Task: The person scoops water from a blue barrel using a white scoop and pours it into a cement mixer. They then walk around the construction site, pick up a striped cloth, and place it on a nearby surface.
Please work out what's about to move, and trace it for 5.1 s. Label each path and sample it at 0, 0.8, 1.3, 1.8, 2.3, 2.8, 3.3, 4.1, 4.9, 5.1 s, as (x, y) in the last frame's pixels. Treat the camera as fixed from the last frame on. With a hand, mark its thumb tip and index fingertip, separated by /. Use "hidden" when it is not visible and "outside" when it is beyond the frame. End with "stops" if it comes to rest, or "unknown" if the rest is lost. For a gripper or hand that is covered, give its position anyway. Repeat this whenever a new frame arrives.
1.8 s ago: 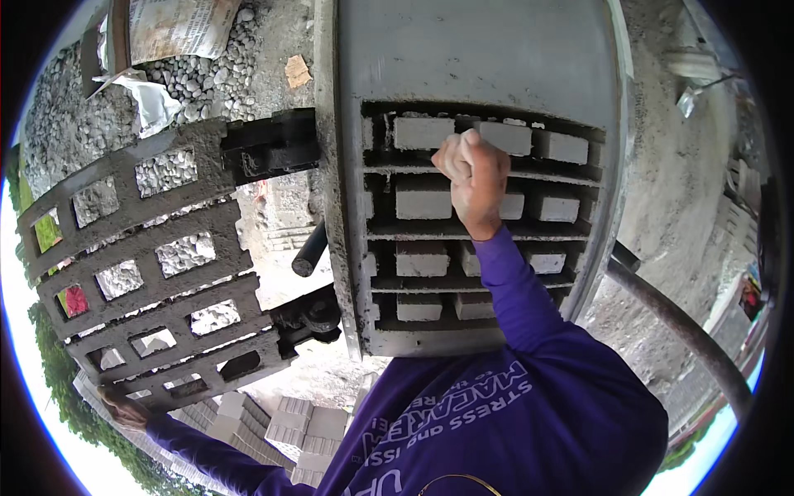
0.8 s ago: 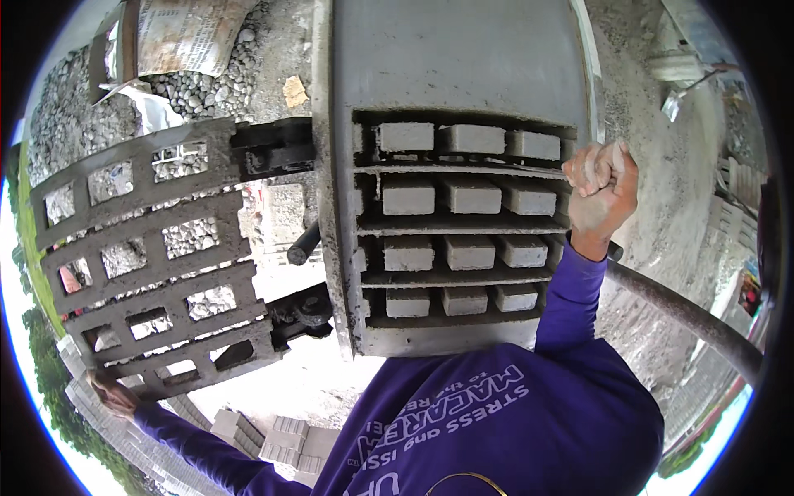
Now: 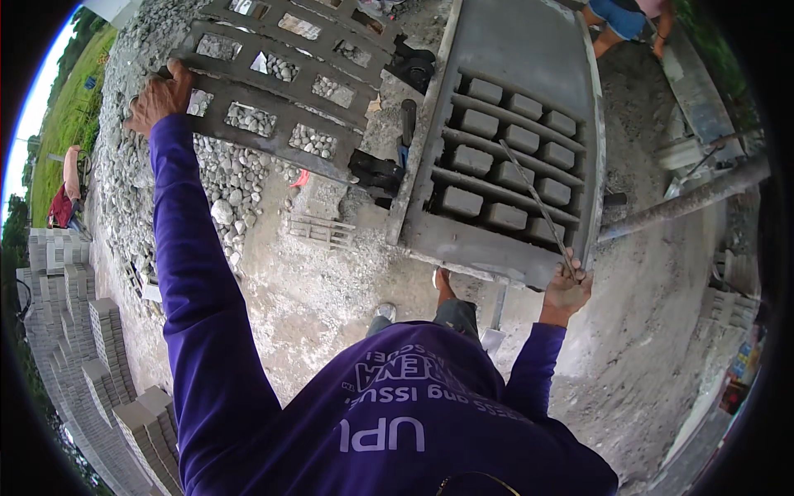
thin metal rod: (537, 205) (413, 337) hidden hidden hidden hidden hidden hidden hidden hidden
left hand: (176, 64)/(160, 82) (303, 392)/(306, 395) (285, 385)/(290, 384) (299, 389)/(302, 391) (404, 289)/(403, 288) (533, 351)/(526, 349) (622, 294)/(617, 293) (672, 257)/(667, 260) (709, 210)/(707, 208) (709, 198)/(707, 200)
right hand: (595, 273)/(582, 275) (434, 357)/(428, 353) (407, 256)/(414, 259) (401, 324)/(410, 319) (510, 441)/(505, 440) (577, 406)/(573, 403) (603, 399)/(599, 398) (706, 300)/(702, 300) (718, 261)/(715, 262) (732, 228)/(729, 229)

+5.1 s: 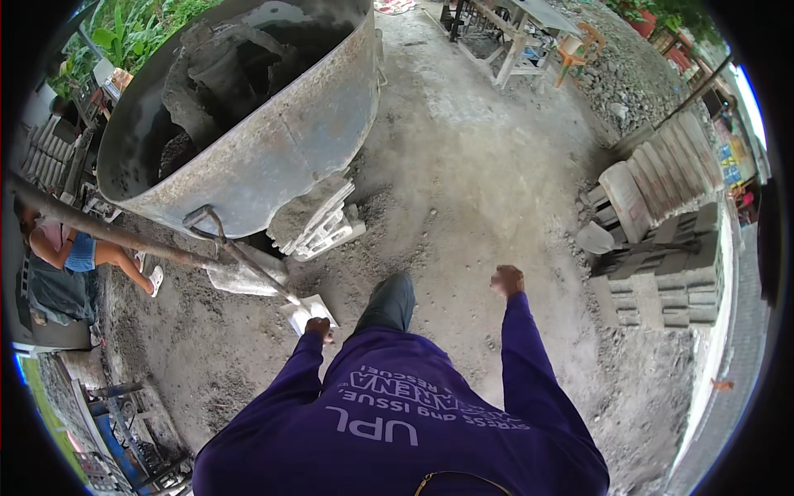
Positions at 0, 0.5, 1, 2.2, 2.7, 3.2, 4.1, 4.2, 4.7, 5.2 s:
left hand: (328, 321)/(329, 326) (397, 158)/(397, 167) (422, 66)/(422, 73) (339, 17)/(342, 21) (325, 19)/(329, 21) outside/(273, 3) outside outside outside outside
right hand: (499, 269)/(496, 270) (511, 226)/(511, 228) (498, 110)/(498, 114) (407, 7)/(408, 9) outside outside outside outside outside outside

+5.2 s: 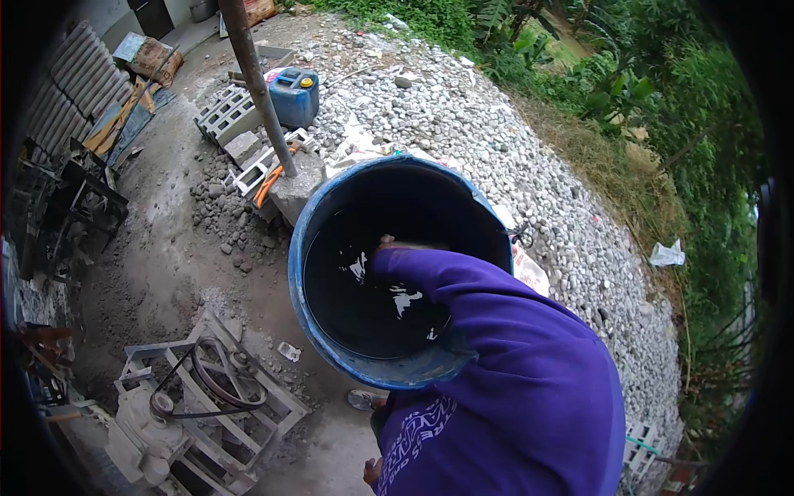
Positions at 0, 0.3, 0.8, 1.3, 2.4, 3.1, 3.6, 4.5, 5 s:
white plastic scoop: (419, 247) (402, 256) (366, 277) (366, 408) hidden hidden hidden hidden hidden
left hand: (361, 459)/(365, 457) (357, 451)/(363, 449) (363, 475)/(370, 471) (389, 492)/(393, 487) outside unknown
right hand: (392, 283)/(384, 273) (389, 285)/(381, 278) (402, 285)/(400, 277) (426, 368)/(444, 352) unknown

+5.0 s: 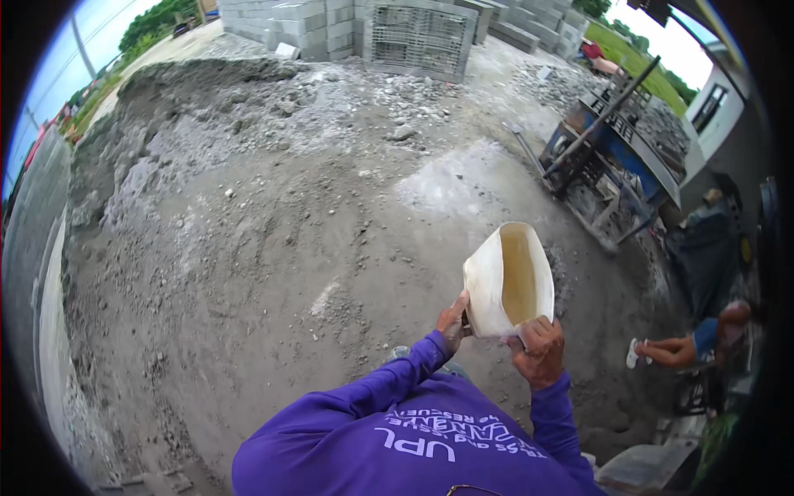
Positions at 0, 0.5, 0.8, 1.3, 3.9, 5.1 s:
white plastic scoop: (509, 283) (556, 142) (564, 122) (596, 110) (664, 150) (654, 127)
left hand: (465, 293)/(480, 299) (448, 187)/(445, 197) (365, 191)/(362, 200) (493, 101)/(492, 106) (590, 42)/(591, 47) (573, 201)/(573, 212)
right hand: (512, 343)/(522, 338) (554, 166)/(560, 160) (560, 135)/(566, 131) (591, 116)/(598, 116) (670, 160)/(673, 156) (664, 137)/(665, 133)

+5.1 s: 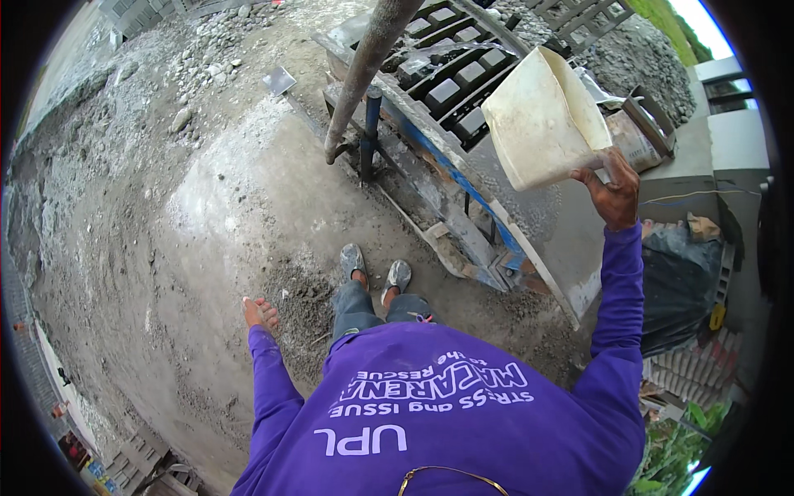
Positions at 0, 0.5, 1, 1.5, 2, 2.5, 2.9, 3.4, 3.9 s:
white plastic scoop: (546, 120) (579, 198) (520, 142) (593, 161) (615, 200) (562, 75) (601, 156) (573, 166) (619, 139)
left hand: (246, 297)/(263, 300) (286, 343)/(303, 341) (316, 381)/(332, 374) (328, 328)/(345, 328) (339, 356)/(354, 355) (328, 362)/(344, 357) (336, 353)/(351, 351) (338, 358)/(354, 353) (340, 349)/(355, 347)
right hand: (577, 173)/(591, 160) (606, 225)/(609, 202) (555, 155)/(554, 129) (623, 200)/(632, 183) (624, 197)/(624, 177) (586, 92)/(587, 72) (624, 165)/(624, 146) (591, 160)/(585, 139) (645, 177)/(653, 160)

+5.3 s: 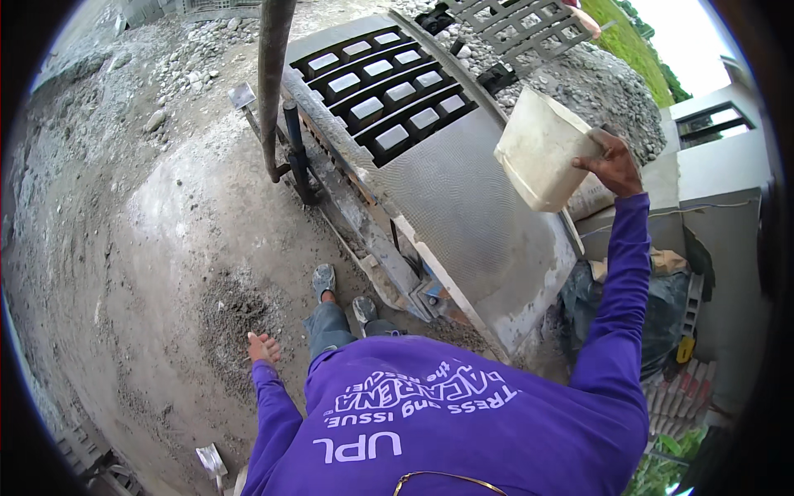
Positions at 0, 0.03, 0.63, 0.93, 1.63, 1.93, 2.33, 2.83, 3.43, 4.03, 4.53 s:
white plastic scoop: (546, 150) (552, 166) (529, 151) (503, 76) (543, 273) (476, 220) (513, 151) (563, 265) (499, 104) (572, 235) (523, 109)
left hand: (245, 330)/(263, 334) (251, 334)/(268, 339) (252, 358)/(270, 359) (243, 350)/(261, 352) (284, 377)/(301, 377) (276, 376)/(292, 374) (259, 355)/(276, 356) (270, 362)/(288, 363) (262, 366)/(279, 366) (274, 362)/(291, 363) (275, 391)/(292, 387)
right hand: (573, 157)/(578, 138) (579, 170)/(582, 150) (533, 132)/(530, 118) (526, 80)/(532, 69) (541, 253)/(542, 233) (479, 194)/(487, 180) (563, 174)/(568, 175) (556, 228)/(563, 217) (543, 110)/(549, 113) (559, 201)/(564, 187) (501, 76)/(506, 66)

